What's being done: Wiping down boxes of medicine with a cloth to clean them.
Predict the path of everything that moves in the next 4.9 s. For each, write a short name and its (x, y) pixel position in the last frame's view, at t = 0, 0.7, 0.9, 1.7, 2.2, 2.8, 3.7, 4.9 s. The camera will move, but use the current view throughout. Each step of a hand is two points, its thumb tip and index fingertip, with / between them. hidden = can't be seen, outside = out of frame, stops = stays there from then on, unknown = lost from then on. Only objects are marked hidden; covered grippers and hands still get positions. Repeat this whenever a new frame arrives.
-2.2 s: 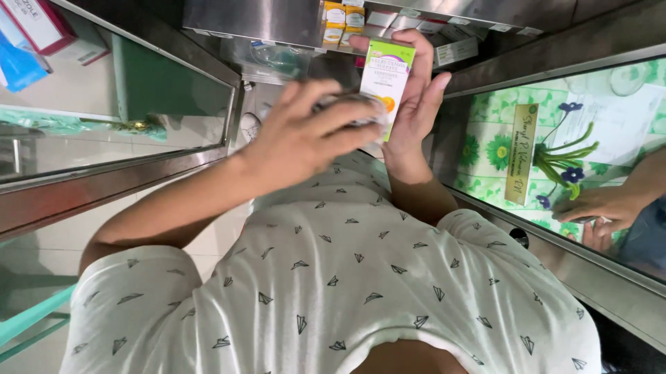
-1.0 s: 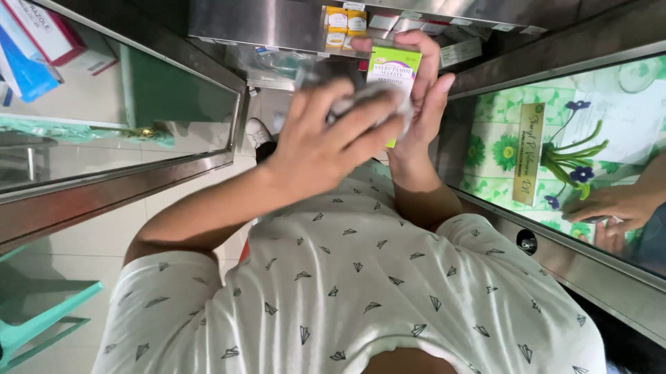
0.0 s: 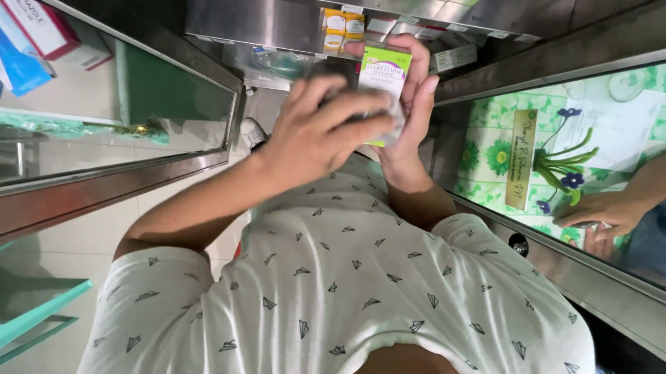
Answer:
gray cloth: (359, 112) (388, 96) (376, 115) (365, 116) (380, 124) (379, 111) (379, 120) (383, 132)
green and white medicine box: (382, 93) (389, 103) (383, 102) (371, 100) (372, 109) (388, 89) (392, 84) (392, 90)
left hand: (374, 119)/(390, 116) (404, 116)/(405, 98) (380, 136)/(389, 113) (373, 134)/(379, 119) (380, 135)/(385, 122) (384, 109)/(399, 97) (383, 124)/(391, 109) (387, 134)/(395, 119)
right hand: (434, 80)/(389, 47) (445, 87)/(398, 51) (435, 87)/(395, 44) (424, 93)/(396, 32) (399, 94)/(354, 78) (416, 63)/(392, 22) (425, 76)/(389, 48) (425, 61)/(367, 51)

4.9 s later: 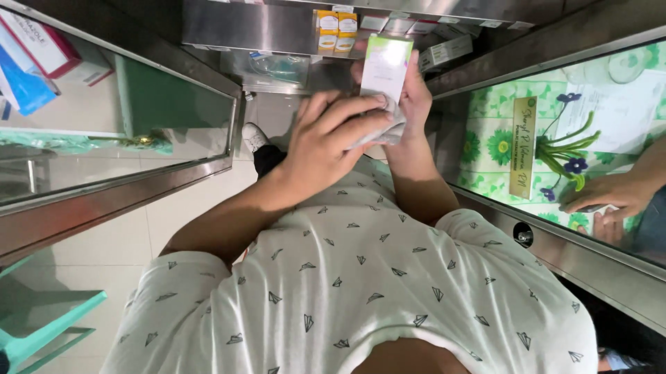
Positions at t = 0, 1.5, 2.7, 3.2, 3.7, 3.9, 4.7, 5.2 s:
gray cloth: (377, 125) (374, 70) (399, 38) (396, 45) (376, 58) (375, 78) (241, 22) hidden
green and white medicine box: (384, 83) (376, 82) outside outside outside stops
left hand: (382, 127)/(387, 111) (362, 89)/(376, 67) (407, 40)/(415, 3) (404, 40)/outside (382, 54)/(374, 23) (373, 68)/(368, 39) (271, 27)/outside unknown
right hand: (415, 52)/(357, 46) (346, 98)/(371, 59) (422, 33)/(449, 7) (425, 26)/outside (418, 14)/(463, 12) (419, 10)/(453, 19) (368, 6)/outside unknown

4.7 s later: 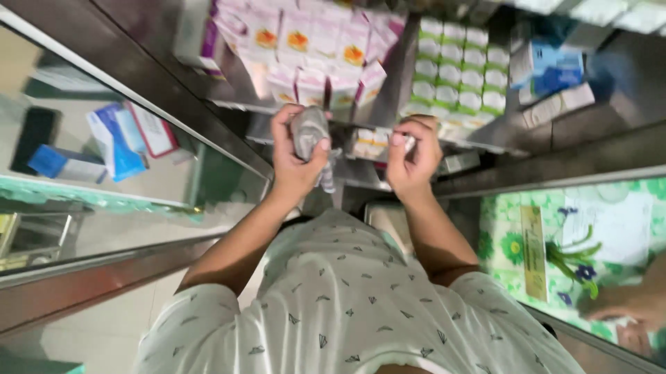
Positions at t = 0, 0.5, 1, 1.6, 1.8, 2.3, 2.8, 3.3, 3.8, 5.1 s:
gray cloth: (311, 137) outside outside outside outside outside (384, 148) (365, 140) (369, 107) (372, 112)
green and white medicine box: hidden hidden outside outside outside outside (402, 126) (390, 125) (378, 131) (376, 130)
left hand: (330, 141)/(301, 107) outside outside outside outside outside (382, 149)/(396, 134) (386, 151)/(390, 139) (379, 120)/(387, 115) (375, 125)/(387, 123)
right hand: (398, 135)/(397, 128) outside outside outside outside outside (427, 115)/(416, 96) (433, 114)/(399, 97) (430, 117)/(389, 97) (422, 117)/(385, 101)

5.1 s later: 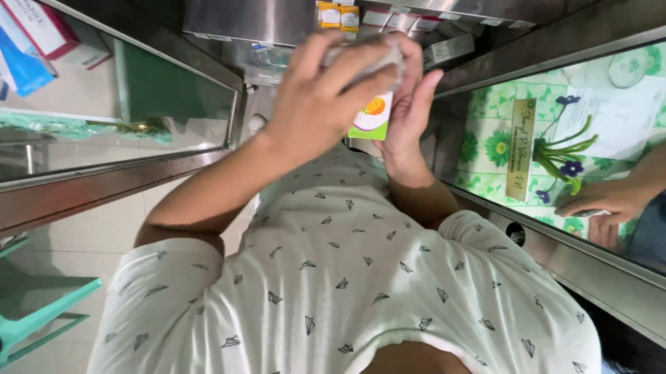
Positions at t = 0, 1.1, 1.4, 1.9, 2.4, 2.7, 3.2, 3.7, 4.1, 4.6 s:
gray cloth: (366, 60) (358, 119) (369, 94) (366, 117) (360, 115) (362, 83) (375, 115) (345, 117) (358, 121) (344, 115)
green and white medicine box: (374, 93) (385, 89) (367, 100) (376, 88) (386, 81) (369, 93) (385, 87) (379, 89) (383, 84) (378, 92)
left hand: (370, 78)/(388, 77) (364, 133)/(384, 122) (375, 110)/(392, 100) (369, 121)/(385, 116) (367, 126)/(381, 118) (363, 96)/(386, 89) (380, 118)/(394, 109) (356, 127)/(369, 121) (367, 133)/(380, 125) (371, 131)/(375, 119)
right hand: (439, 76)/(387, 46) (447, 73)/(394, 44) (436, 78)/(376, 52) (444, 71)/(383, 40) (455, 70)/(398, 34) (439, 74)/(381, 42) (458, 80)/(395, 41) (447, 78)/(393, 43) (449, 73)/(394, 40) (443, 79)/(389, 47)

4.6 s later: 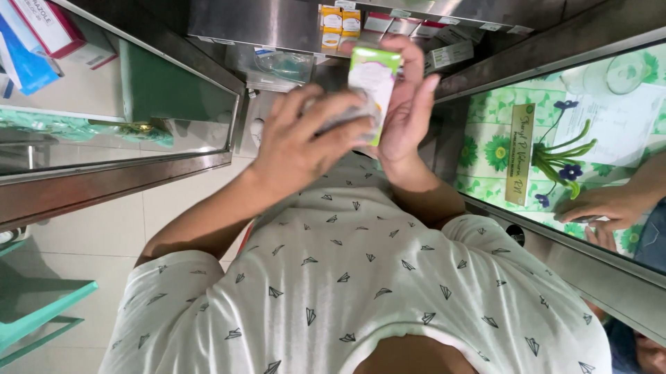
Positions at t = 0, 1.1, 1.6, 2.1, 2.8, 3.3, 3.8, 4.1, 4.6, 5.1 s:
gray cloth: (338, 116) (313, 78) (333, 82) (352, 104) (344, 132) (356, 111) (373, 115) (367, 104) (361, 124) (347, 99)
green and white medicine box: (370, 93) (336, 115) (345, 111) (358, 98) (372, 87) (368, 84) (388, 79) (383, 100) (375, 93) (362, 101)
left hand: (366, 132)/(369, 120) (345, 97)/(334, 79) (357, 96)/(359, 89) (359, 110)/(371, 105) (358, 150)/(361, 126) (368, 123)/(369, 100) (378, 122)/(384, 103) (386, 116)/(393, 97) (375, 134)/(378, 114) (367, 113)/(375, 99)
right hand: (435, 79)/(381, 49) (389, 87)/(344, 63) (398, 84)/(353, 60) (409, 72)/(363, 49) (396, 62)/(345, 60) (396, 63)/(384, 25) (431, 77)/(401, 44) (427, 86)/(395, 58) (409, 85)/(384, 58) (406, 84)/(376, 54)

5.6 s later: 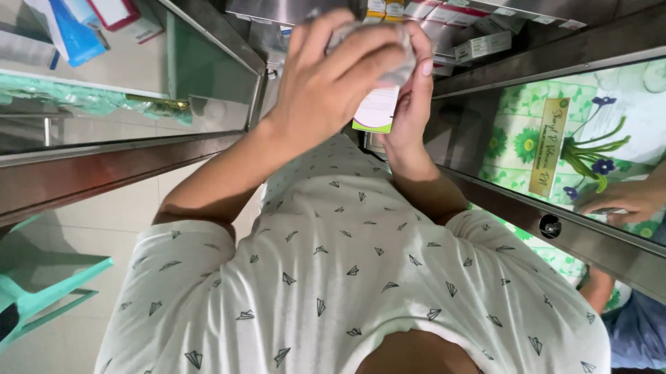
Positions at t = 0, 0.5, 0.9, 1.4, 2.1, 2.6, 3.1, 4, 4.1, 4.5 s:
gray cloth: (373, 52) (340, 65) (373, 122) (390, 67) (422, 70) (436, 73) (421, 89) (389, 90) (375, 59) (393, 52)
green and white medicine box: (380, 85) (357, 69) (374, 62) (397, 77) (419, 97) (428, 95) (431, 83) (415, 92) (404, 90) (402, 90)
left hand: (392, 70)/(401, 60) (366, 82)/(367, 64) (382, 137)/(382, 110) (414, 90)/(414, 66) (431, 90)/(445, 80) (440, 89)/(458, 81) (428, 106)/(435, 76) (396, 98)/(423, 95) (401, 83)/(415, 78) (411, 74)/(423, 73)
right hand: (428, 62)/(398, 30) (395, 45)/(365, 16) (406, 30)/(356, 24) (434, 52)/(414, 19) (440, 76)/(446, 49) (458, 81)/(429, 47) (397, 108)/(439, 44) (383, 107)/(420, 59) (378, 106)/(416, 53) (379, 91)/(411, 51)

